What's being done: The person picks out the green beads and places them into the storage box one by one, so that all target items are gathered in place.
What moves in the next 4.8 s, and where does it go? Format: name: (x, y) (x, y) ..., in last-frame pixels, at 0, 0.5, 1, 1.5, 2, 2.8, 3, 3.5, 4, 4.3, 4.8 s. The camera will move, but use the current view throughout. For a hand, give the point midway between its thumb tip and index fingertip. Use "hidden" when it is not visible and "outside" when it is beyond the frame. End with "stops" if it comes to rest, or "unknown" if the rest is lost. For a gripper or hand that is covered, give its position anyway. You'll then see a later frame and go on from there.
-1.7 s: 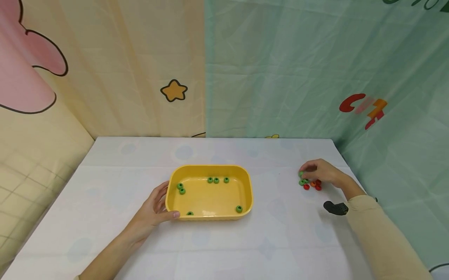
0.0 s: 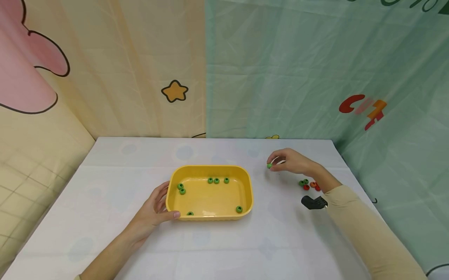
green bead: (269, 166) (252, 165) (230, 167) (211, 171) (205, 179) stops
right hand: (268, 167) (250, 167) (228, 170) (208, 174) (218, 169) (251, 168) (259, 168) (278, 166) (292, 171) (298, 179) (298, 183)

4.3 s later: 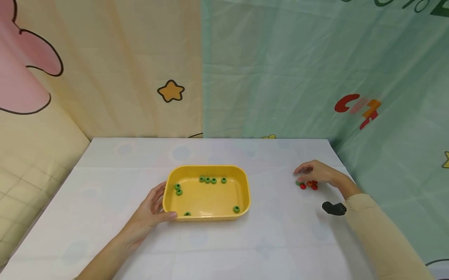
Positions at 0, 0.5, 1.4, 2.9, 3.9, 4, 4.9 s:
green bead: (297, 183) (297, 183) (292, 172) (246, 167) (199, 170) (196, 170) (188, 180)
right hand: (295, 178) (295, 182) (291, 173) (243, 170) (195, 173) (192, 173) (210, 169)

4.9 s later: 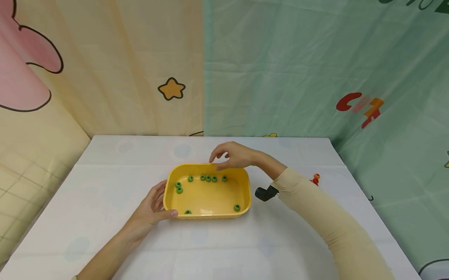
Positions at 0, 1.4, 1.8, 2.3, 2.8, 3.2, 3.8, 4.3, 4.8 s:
green bead: (303, 179) (303, 179) (303, 179) (303, 179) (303, 179) (303, 175) (295, 166) (286, 162) (270, 160)
right hand: (211, 167) (269, 164) (286, 164) (299, 174) (301, 180) (301, 176) (294, 167) (284, 163) (268, 161)

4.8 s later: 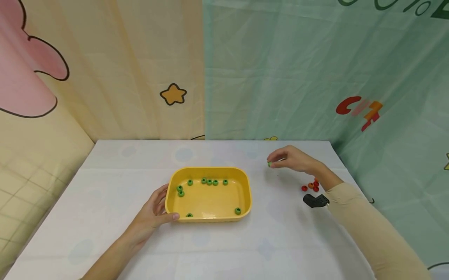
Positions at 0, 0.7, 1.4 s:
green bead: (270, 164) (246, 164) (217, 171)
right hand: (268, 165) (245, 166) (215, 172)

